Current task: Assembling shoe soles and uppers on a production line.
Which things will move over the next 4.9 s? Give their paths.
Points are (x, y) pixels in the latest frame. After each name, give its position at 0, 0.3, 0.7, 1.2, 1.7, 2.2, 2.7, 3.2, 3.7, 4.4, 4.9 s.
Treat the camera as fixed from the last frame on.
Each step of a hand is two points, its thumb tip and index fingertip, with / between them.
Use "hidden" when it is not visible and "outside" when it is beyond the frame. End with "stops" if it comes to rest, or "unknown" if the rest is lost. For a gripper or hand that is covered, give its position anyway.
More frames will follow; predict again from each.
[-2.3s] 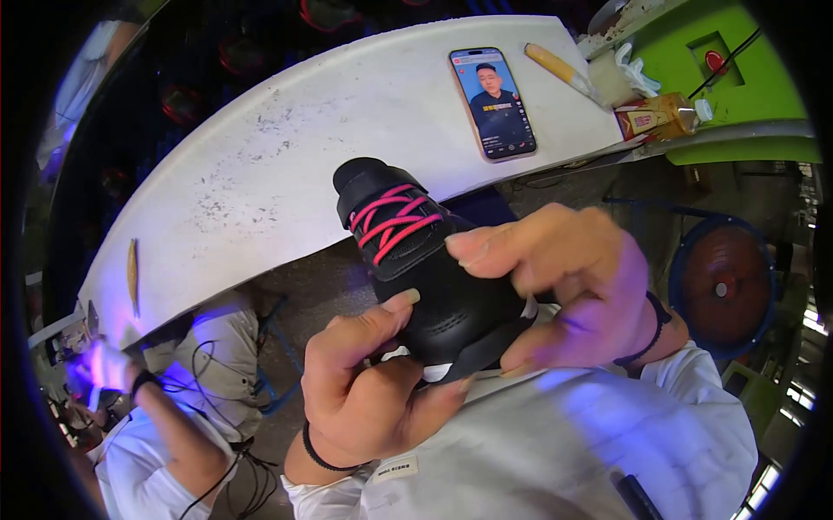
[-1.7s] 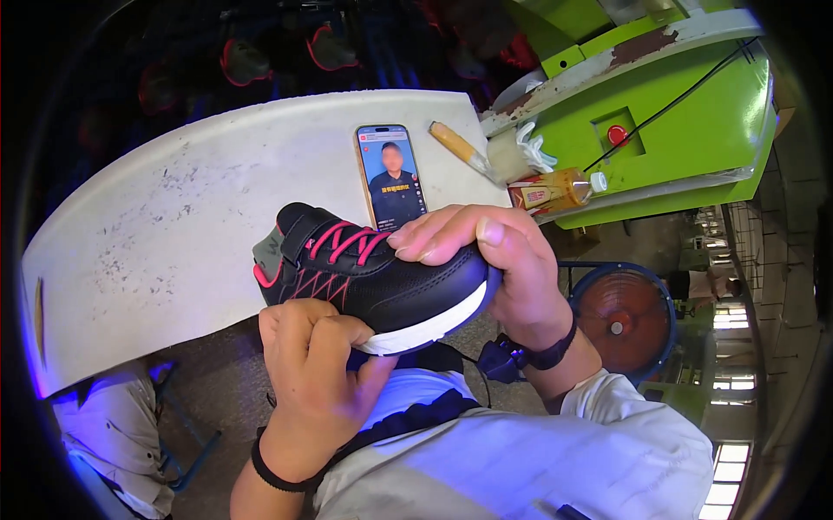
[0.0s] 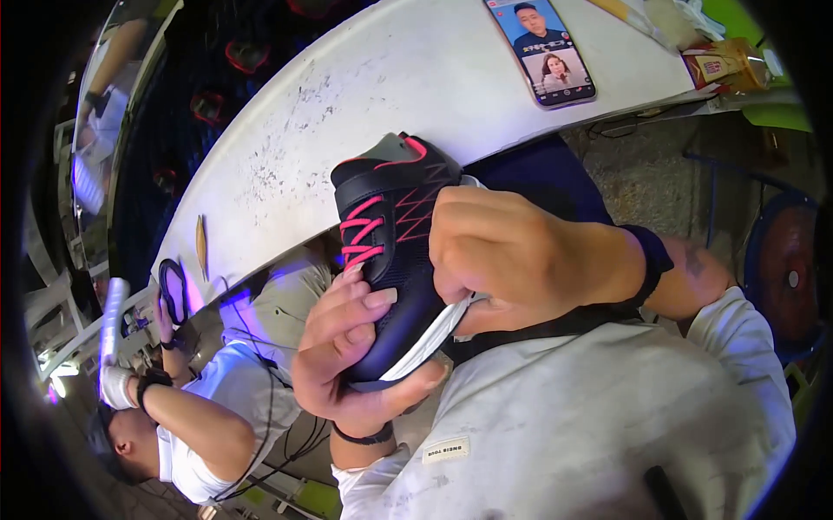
black shoe upper with pink laces: (391, 247) (371, 218) (363, 209) (356, 183) (350, 156) (344, 129) (335, 124) (363, 118) (410, 176) (444, 190) (419, 192)
white and black shoe sole: (436, 331) (412, 270) (396, 266) (395, 215) (395, 160) (396, 106) (375, 76) (388, 66) (452, 92) (535, 180) (512, 248)
left hand: (452, 382)/(351, 332) (416, 312)/(336, 267) (382, 297)/(326, 263) (307, 227)/(300, 197) (306, 119)/(240, 88) (354, 140)/(310, 92) (341, 148)/(310, 104) (417, 154)/(333, 98) (490, 212)/(341, 144) (533, 271)/(412, 185) (451, 345)/(393, 212)
right hand: (451, 319)/(465, 289) (439, 264)/(449, 214) (426, 262)/(415, 213) (335, 234)/(336, 180) (229, 114)/(252, 22) (279, 42)/(311, 7) outside (329, 1)/outside (465, 97)/(383, 42) (552, 239)/(469, 128) (552, 364)/(448, 223)

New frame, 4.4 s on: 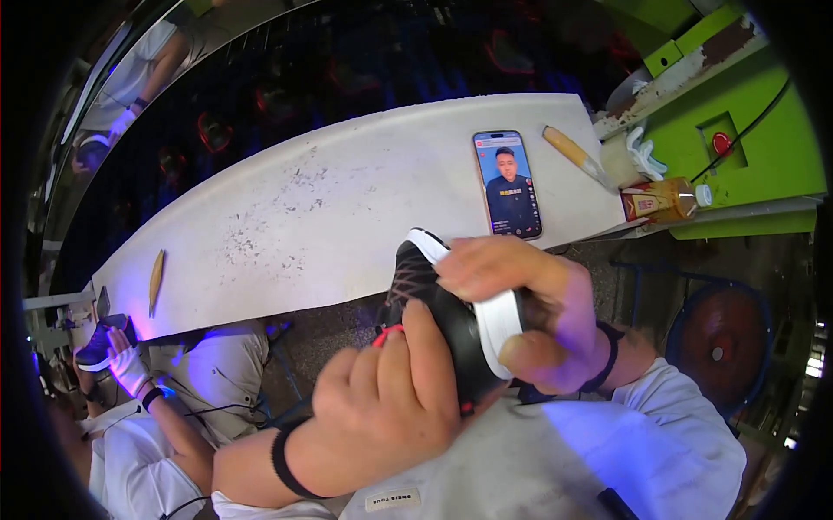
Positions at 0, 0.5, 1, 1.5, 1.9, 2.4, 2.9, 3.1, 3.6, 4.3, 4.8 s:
black shoe upper with pink laces: (432, 318) (413, 316) (328, 300) (274, 125) hidden hidden hidden hidden hidden hidden hidden
white and black shoe sole: (492, 318) (472, 358) (358, 331) (354, 200) hidden hidden hidden hidden hidden hidden hidden
black shoe upper with pink laces: (215, 133) (215, 133) (215, 133) (215, 133) (202, 143) (175, 169) (276, 244) (285, 232) (334, 241) (448, 349) (442, 342)
white and black shoe sole: hidden hidden hidden hidden outside outside outside (422, 114) (385, 302) (438, 374) (448, 393)
left hand: (477, 372)/(409, 310) (430, 419)/(385, 324) (317, 352)/(271, 316) (207, 226)/(217, 206) (218, 135)/(194, 156) (177, 168)/(176, 164) (247, 254)/(225, 223) (347, 291)/(336, 238) (322, 240)/(324, 198) (445, 407)/(386, 388) (450, 402)/(399, 402)
right hand: (505, 358)/(462, 287) (495, 431)/(437, 343) (385, 336)/(348, 248) (439, 247)/(415, 148) unknown

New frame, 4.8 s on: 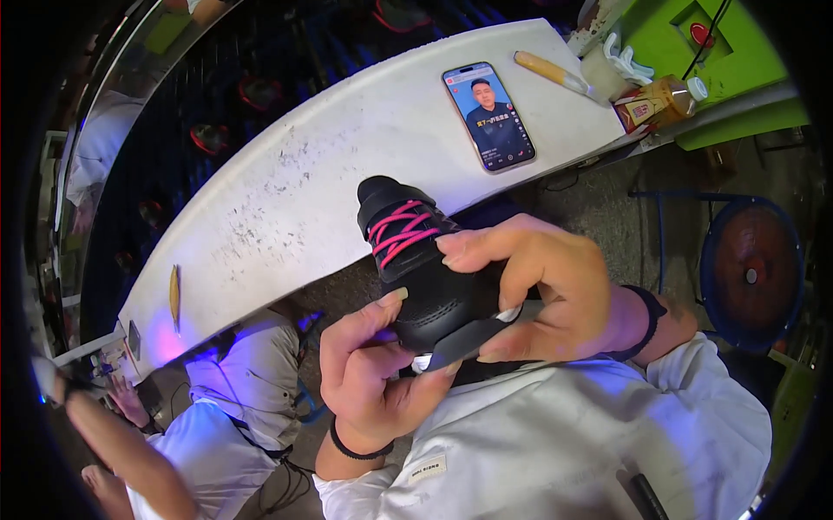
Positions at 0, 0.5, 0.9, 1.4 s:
black shoe upper with pink laces: (416, 260) (434, 234) (484, 204) (390, 281)
white and black shoe sole: (466, 338) (495, 290) (510, 260) (424, 320)
left hand: (460, 344)/(402, 350) (510, 303)/(423, 277) (548, 281)/(472, 144) (429, 392)/(335, 330)
right hand: (481, 362)/(513, 300) (534, 243)/(473, 228) (540, 214)/(491, 184) (437, 336)/(444, 276)

